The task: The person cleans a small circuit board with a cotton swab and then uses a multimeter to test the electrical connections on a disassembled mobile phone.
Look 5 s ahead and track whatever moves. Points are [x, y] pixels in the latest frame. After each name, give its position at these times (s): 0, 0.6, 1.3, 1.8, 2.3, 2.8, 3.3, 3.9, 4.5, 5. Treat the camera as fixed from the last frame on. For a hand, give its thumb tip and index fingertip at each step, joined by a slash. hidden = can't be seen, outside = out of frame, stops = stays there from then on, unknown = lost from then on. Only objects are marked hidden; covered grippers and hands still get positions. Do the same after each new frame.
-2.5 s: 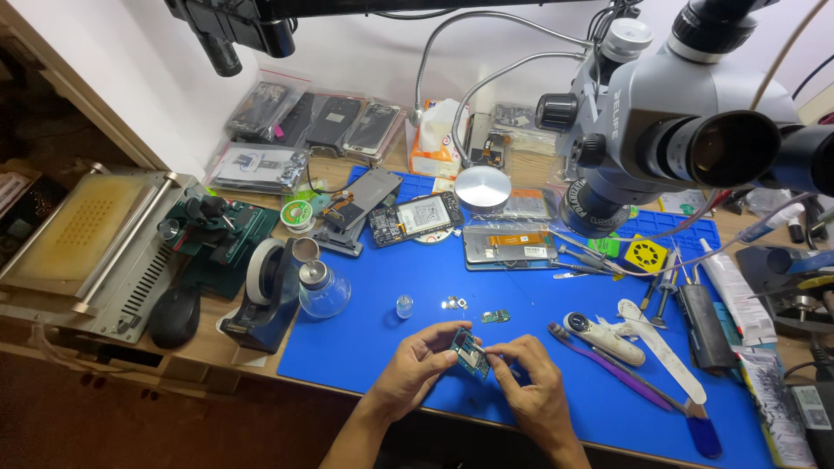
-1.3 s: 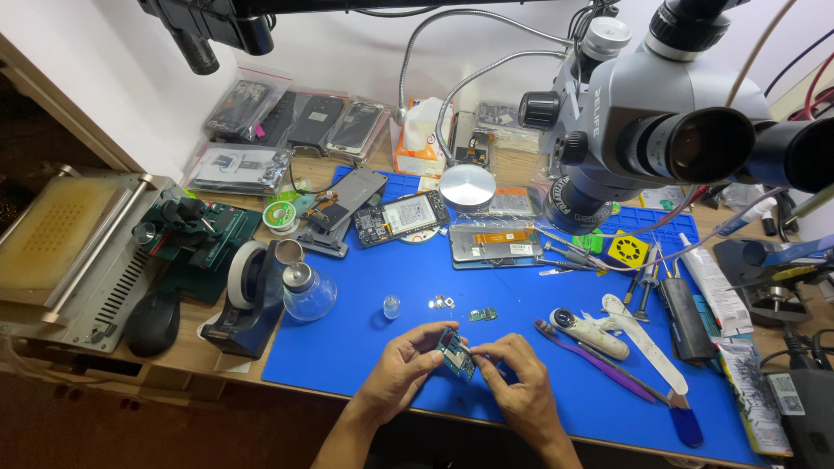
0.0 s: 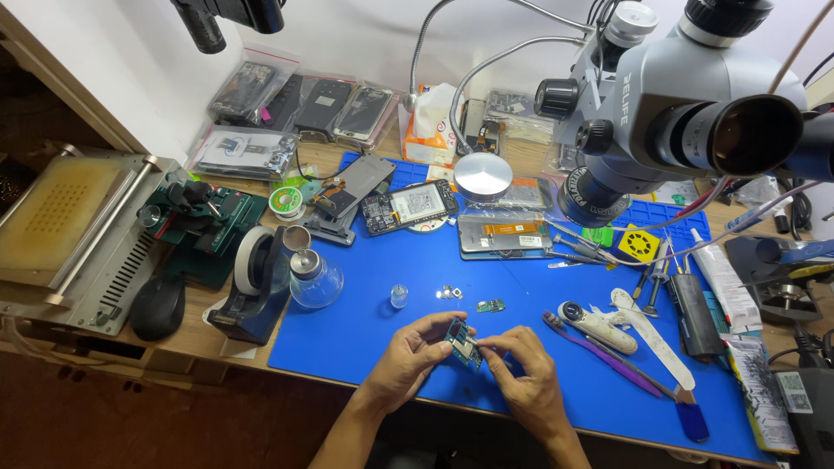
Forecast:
small green circuit board: [464, 344] [458, 333] [466, 333] [463, 344] [444, 345] stops
cotton swab: [474, 341] [475, 333] [520, 357] stops
phone screen with orange flex cable: [503, 233] [503, 233] [503, 233] [503, 233] [503, 233] [503, 233] [503, 233] [503, 233] [502, 252] [460, 260]
dark teal phone back cover: [503, 255] [503, 255] [503, 255] [503, 255] [503, 255] [503, 255] [503, 255] [503, 255] [492, 274] [462, 281]
metal tweezers: [576, 258] [576, 258] [576, 258] [576, 258] [576, 258] [576, 258] [576, 258] [576, 258] [578, 271] [558, 280]
left hand: [453, 347]/[466, 317] [441, 334]/[456, 308] [450, 347]/[456, 308] [438, 367]/[441, 319] [401, 292]/[397, 270] [397, 298]/[380, 256] [397, 296]/[381, 260] [388, 293]/[380, 269] [382, 292]/[376, 271] [380, 291]/[374, 273]
right hand: [482, 353]/[477, 344] [483, 342]/[480, 336] [492, 367]/[499, 323] [468, 371]/[470, 324] [452, 368]/[454, 333] [494, 315]/[492, 301] [529, 311]/[526, 305] [535, 283]/[533, 269] [517, 282]/[514, 282] [480, 287]/[483, 289]

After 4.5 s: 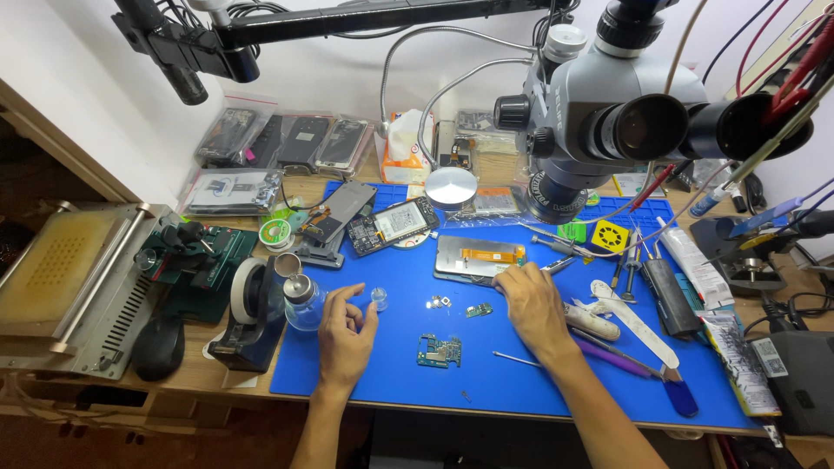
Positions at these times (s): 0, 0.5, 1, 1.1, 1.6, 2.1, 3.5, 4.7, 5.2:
phone screen with orange flex cable: [480, 257] [442, 268] [434, 260] stops
dark teal phone back cover: [474, 279] [447, 288] [449, 278] [460, 274] stops
disassembled phone frame with battery: [392, 225] [392, 225] [392, 225] [392, 225] [392, 225] [392, 225] [391, 226] [601, 319] [664, 333]
metal tweezers: [554, 267] [536, 277] [537, 277] hidden hidden hidden hidden [524, 272] [524, 272]
left hand: [371, 307]/[363, 288] [369, 307]/[362, 291] [368, 307]/[364, 293] [367, 307]/[362, 292] [367, 307]/[363, 293] [365, 304]/[362, 290] [356, 301]/[360, 290] [382, 319]/[395, 306] [664, 333]/[644, 297]
right hand: [499, 285]/[496, 285] [464, 293]/[467, 295] [463, 278]/[465, 277] [471, 278]/[472, 274] [485, 289]/[497, 291] [494, 292]/[502, 291] [415, 249]/[398, 204] [579, 335]/[613, 306] [666, 347]/[673, 326]

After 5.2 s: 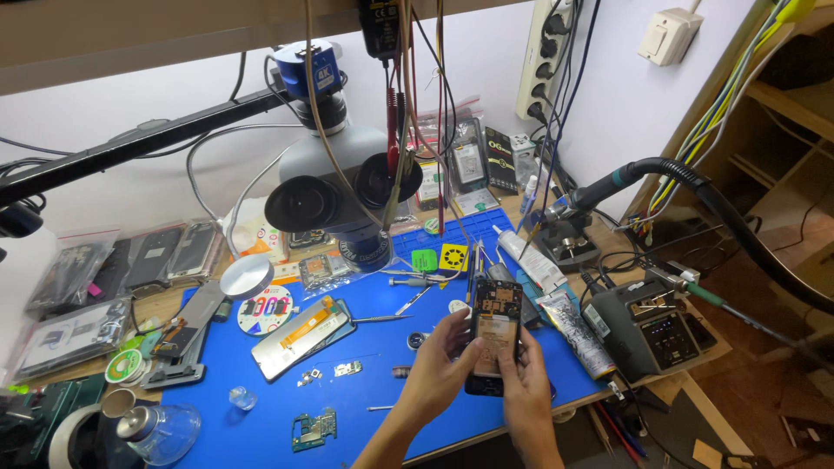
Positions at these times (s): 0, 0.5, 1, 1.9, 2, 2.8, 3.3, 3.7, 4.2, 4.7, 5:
disassembled phone frame with battery: [494, 336] [539, 336] [568, 373] [585, 351] [584, 353] [555, 346] [559, 323] [565, 324] [534, 337] [526, 332] [528, 332]
test lead with yellow plug and red LED: hidden [527, 229] [519, 276] [530, 262] [531, 263] [490, 266] [487, 261] [493, 266] [491, 294] [489, 293] [485, 289]
test lead with blue plug: hidden [521, 209] [500, 275] [499, 237] [500, 239] [444, 262] [441, 251] [453, 249] [460, 279] [478, 273] [469, 260]
left hand: [483, 340]/[471, 310] [540, 244]/[527, 215] [541, 288]/[537, 277] [513, 252]/[522, 248] [514, 255]/[523, 249] [470, 261]/[479, 258] [468, 256]/[478, 248] [475, 257]/[483, 251] [485, 286]/[489, 272] [489, 295]/[486, 284] [480, 280]/[474, 270]
right hand: [504, 348]/[513, 324] [553, 351]/[573, 335] [582, 390]/[609, 369] [605, 345]/[594, 332] [605, 340]/[588, 335] [559, 331]/[546, 315] [560, 323]/[550, 306] [571, 311]/[563, 297] [534, 337]/[527, 328] [510, 338]/[512, 329] [521, 341]/[519, 334]

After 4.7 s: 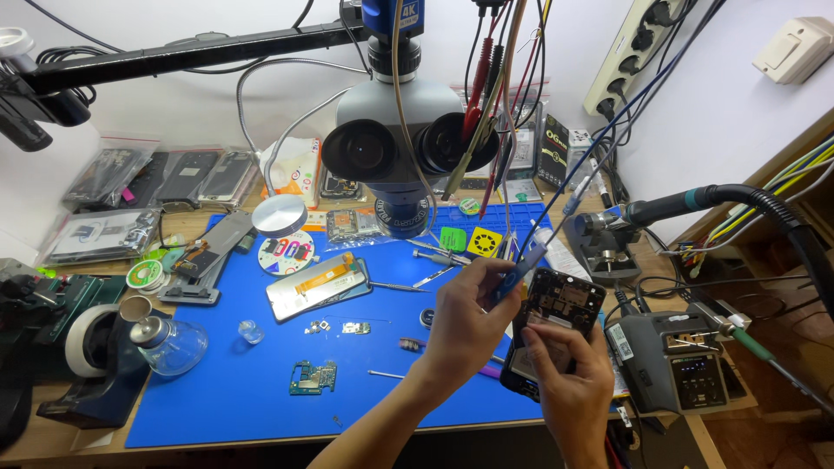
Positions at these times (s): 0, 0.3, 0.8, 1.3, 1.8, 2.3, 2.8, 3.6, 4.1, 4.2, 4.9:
disassembled phone frame with battery: [551, 336] [553, 337] [543, 351] [520, 352] [441, 346] [407, 336] [503, 340] [548, 348] [498, 331] [495, 330] [513, 329]
test lead with yellow plug and red LED: [521, 287] [516, 281] [506, 285] [518, 258] [518, 258] [518, 258] [518, 258] [494, 256] [494, 264] [491, 264] [508, 264]
test lead with blue plug: [524, 264] [516, 249] [524, 249] [537, 237] [550, 224] stops
left hand: [520, 288]/[520, 277] [513, 271]/[509, 259] [518, 299]/[509, 274] [508, 323]/[493, 282] [432, 344]/[434, 322] [397, 334]/[399, 314] [491, 325]/[491, 311] [468, 289]/[470, 274] [455, 296]/[458, 290] [453, 296]/[456, 289] [467, 291]/[472, 295]
right hand: [529, 336]/[533, 328] [538, 342]/[538, 335] [545, 341]/[546, 322] [528, 342]/[554, 308] [507, 371]/[505, 371] [457, 390]/[474, 393] [517, 348]/[517, 327] [556, 346]/[558, 321] [488, 317]/[488, 304] [487, 314]/[486, 303] [508, 309]/[509, 303]

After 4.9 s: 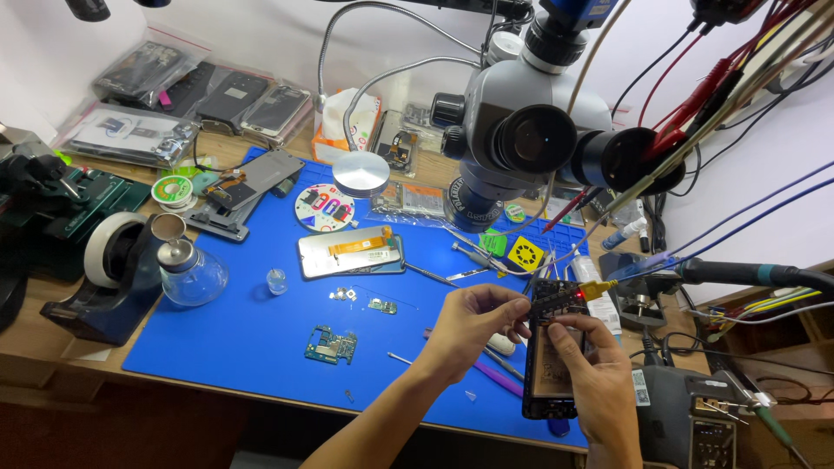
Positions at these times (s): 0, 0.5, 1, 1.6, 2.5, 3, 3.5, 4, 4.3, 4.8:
test lead with yellow plug and red LED: [594, 289] [592, 289] [589, 286] [590, 290] [581, 281] [585, 289] [606, 295] [609, 293] [620, 291] [626, 286]
left hand: [528, 302]/[529, 307] [524, 313]/[530, 304] [524, 313]/[529, 307] [526, 316]/[530, 312] [518, 308]/[520, 304] [520, 308]/[521, 305] [527, 314]/[527, 304] [508, 308]/[513, 299] [536, 311]/[544, 302] [554, 338]/[566, 330]
right hand: [555, 329]/[554, 322] [557, 329]/[554, 326] [550, 329]/[547, 325] [544, 330]/[541, 327] [541, 331]/[541, 330] [543, 338]/[545, 331] [546, 328]/[550, 328] [549, 322]/[557, 324] [558, 331]/[560, 326] [564, 329]/[574, 327]

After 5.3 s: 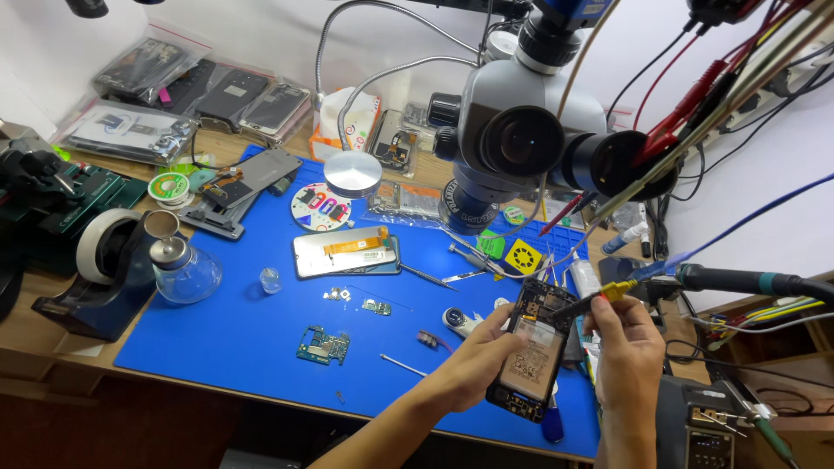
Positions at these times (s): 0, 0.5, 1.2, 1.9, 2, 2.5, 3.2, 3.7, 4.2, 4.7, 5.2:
disassembled phone frame with battery: [533, 349] [537, 345] [541, 338] [541, 338] [541, 338] [539, 337] [539, 334] [540, 336] [527, 319] [524, 316] [532, 325]
test lead with yellow plug and red LED: [615, 290] [613, 295] [617, 302] [615, 306] [614, 306] [612, 307] [597, 304] [609, 304] [582, 289] [582, 287] [590, 281]
left hand: [528, 333]/[544, 309] [532, 311]/[549, 310] [539, 304]/[550, 306] [540, 304]/[551, 301] [540, 304]/[551, 301] [537, 303]/[549, 301] [532, 302]/[537, 308] [535, 302]/[544, 305] [515, 293]/[518, 293] [514, 291]/[517, 292] [522, 293]/[526, 274]
right hand: [599, 300]/[595, 298] [599, 296]/[613, 292] [602, 302]/[622, 298] [598, 309]/[621, 304] [599, 311]/[621, 304] [595, 313]/[620, 307] [618, 304]/[613, 297] [608, 301]/[606, 298] [604, 319]/[589, 319] [465, 410]/[472, 397] [568, 409]/[561, 424]

